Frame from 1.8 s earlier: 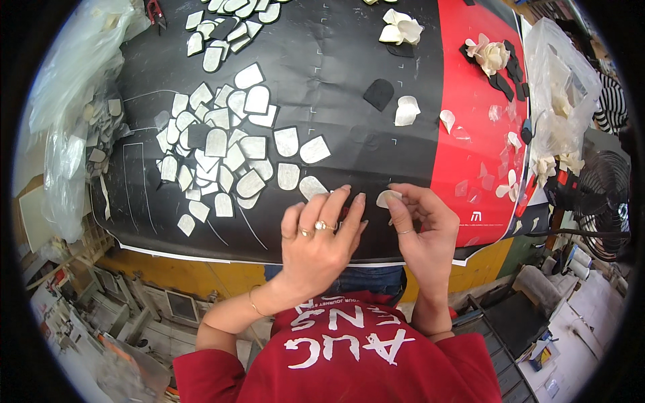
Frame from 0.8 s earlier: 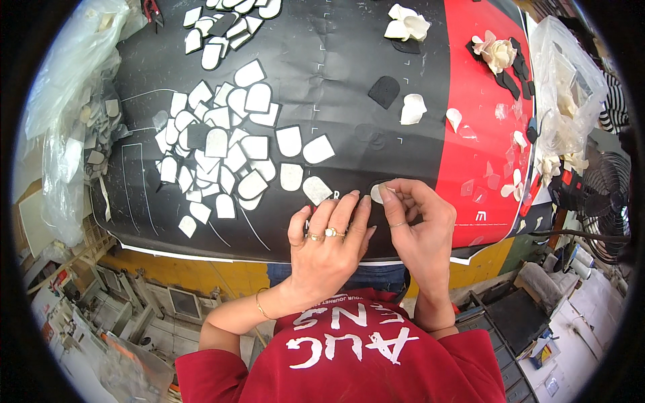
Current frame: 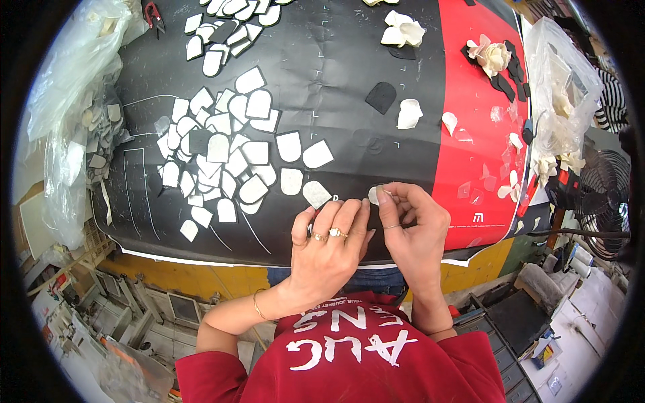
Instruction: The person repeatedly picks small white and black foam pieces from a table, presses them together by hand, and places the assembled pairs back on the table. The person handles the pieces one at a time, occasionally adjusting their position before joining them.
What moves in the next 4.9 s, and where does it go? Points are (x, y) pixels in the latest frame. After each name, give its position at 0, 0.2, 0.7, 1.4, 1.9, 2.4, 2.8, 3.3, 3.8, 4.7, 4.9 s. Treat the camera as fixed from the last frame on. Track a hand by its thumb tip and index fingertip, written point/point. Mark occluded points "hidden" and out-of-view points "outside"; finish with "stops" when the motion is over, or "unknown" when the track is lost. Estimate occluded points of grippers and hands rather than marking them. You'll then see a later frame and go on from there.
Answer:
black foam piece: (375, 203) (377, 203) (377, 202) (379, 200) (378, 200) (377, 198) (379, 200) (378, 200) (379, 197) (377, 190) (377, 186)
left hand: (360, 232)/(363, 206) (360, 233)/(363, 206) (361, 233)/(365, 205) (361, 231)/(367, 200) (361, 231)/(366, 200) (362, 227)/(368, 197) (361, 226)/(366, 198) (357, 225)/(361, 199) (358, 222)/(362, 196) (354, 218)/(361, 192) (356, 216)/(357, 188)
right hand: (382, 195)/(385, 188) (383, 195)/(385, 191) (384, 195)/(387, 188) (386, 191)/(387, 188) (386, 192)/(387, 187) (383, 194)/(388, 188) (383, 192)/(408, 173) (380, 193)/(405, 199) (387, 186)/(416, 183) (383, 173)/(419, 165) (402, 168)/(426, 165)

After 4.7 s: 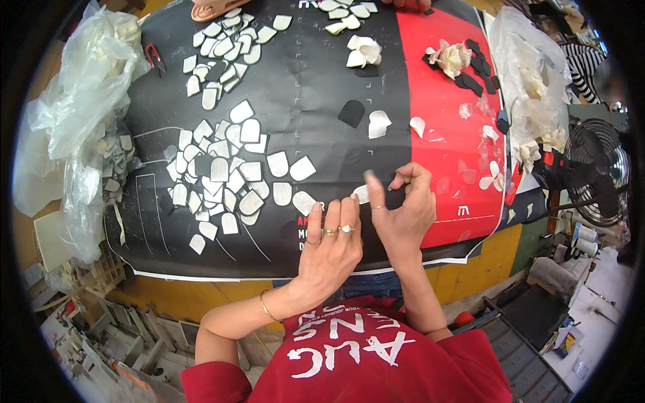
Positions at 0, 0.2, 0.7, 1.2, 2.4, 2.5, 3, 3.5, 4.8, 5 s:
white foam piece: (362, 194) (363, 192) (321, 202) (272, 214) stops
white foam piece: (377, 130) (377, 130) (373, 134) (369, 224) (390, 211) (384, 212) (372, 209) (367, 205) stops
black foam piece: (351, 113) (351, 113) (351, 113) (351, 113) (366, 194) (361, 202) (366, 215) (365, 210) stops
black foam piece: (363, 197) (362, 194) (321, 204) (272, 216) stops
left hand: (345, 226)/(348, 200) (347, 224)/(344, 197) (296, 213)/(286, 194) (356, 221)/(358, 211) (351, 208)/(349, 196) (352, 211)/(349, 203) (349, 225)/(350, 209) (350, 226)/(352, 209) (346, 229)/(359, 205) (347, 229)/(358, 206)
right hand: (365, 181)/(398, 170) (382, 174)/(404, 168) (370, 150)/(379, 142) (368, 235)/(382, 202) (398, 207)/(395, 196) (393, 208)/(391, 195) (380, 204)/(378, 194) (376, 198)/(374, 190) (371, 198)/(375, 186) (367, 200)/(381, 176)

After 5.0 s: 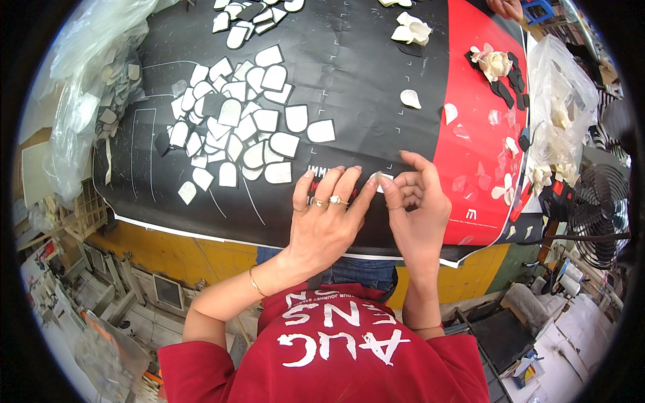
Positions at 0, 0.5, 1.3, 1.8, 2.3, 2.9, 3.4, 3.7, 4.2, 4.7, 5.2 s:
white foam piece: (410, 99) (410, 99) (398, 166) (424, 170) (430, 170) (421, 163) (422, 172) (406, 184) (393, 187) stops
black foam piece: (382, 186) (374, 183) (279, 114) stops
black foam piece: (410, 49) (410, 49) (410, 49) (410, 49) (410, 49) (410, 49) (402, 134) (392, 192) stops
left hand: (351, 206)/(369, 184) (350, 200)/(360, 178) (385, 170)/(385, 149) (413, 173)/(414, 160) (426, 147)/(431, 130) (389, 140)/(394, 116) (390, 166)/(397, 149) (359, 207)/(371, 185) (358, 208)/(374, 188) stops
right hand: (381, 180)/(400, 159) (405, 165)/(423, 156) (404, 179)/(404, 170) (422, 177)/(417, 162) (439, 170)/(431, 163) (429, 168)/(424, 153) (429, 172)/(424, 158) (409, 184)/(407, 173) (394, 183)/(408, 163) (393, 183)/(413, 156) (393, 181)/(417, 153)

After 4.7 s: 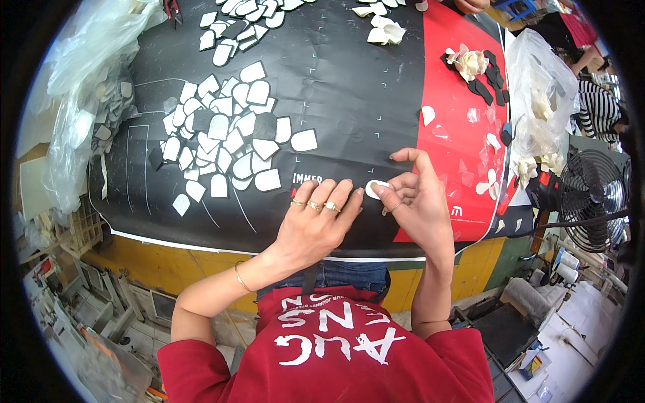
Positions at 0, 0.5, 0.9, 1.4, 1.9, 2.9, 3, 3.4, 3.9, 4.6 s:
bunch of black foam pieces: (480, 91) (480, 91) (480, 91) (480, 91) (480, 91) (468, 80) (468, 78) (467, 72) (385, 179) (389, 203)
left hand: (346, 212)/(358, 192) (343, 213)/(362, 192) (344, 214)/(362, 191) (342, 214)/(362, 192) (346, 211)/(360, 186) (301, 187)/(295, 160) (301, 186)/(295, 161) (302, 183)/(297, 161) (371, 191)/(375, 175) (373, 208)/(382, 200)
right hand: (377, 186)/(395, 159) (376, 184)/(398, 156) (374, 196)/(394, 170) (381, 187)/(408, 169) (379, 176)/(414, 153) (467, 83)/(474, 84) (469, 83)/(474, 85) (471, 83)/(472, 82) (411, 187)/(410, 165) (396, 196)/(399, 182)

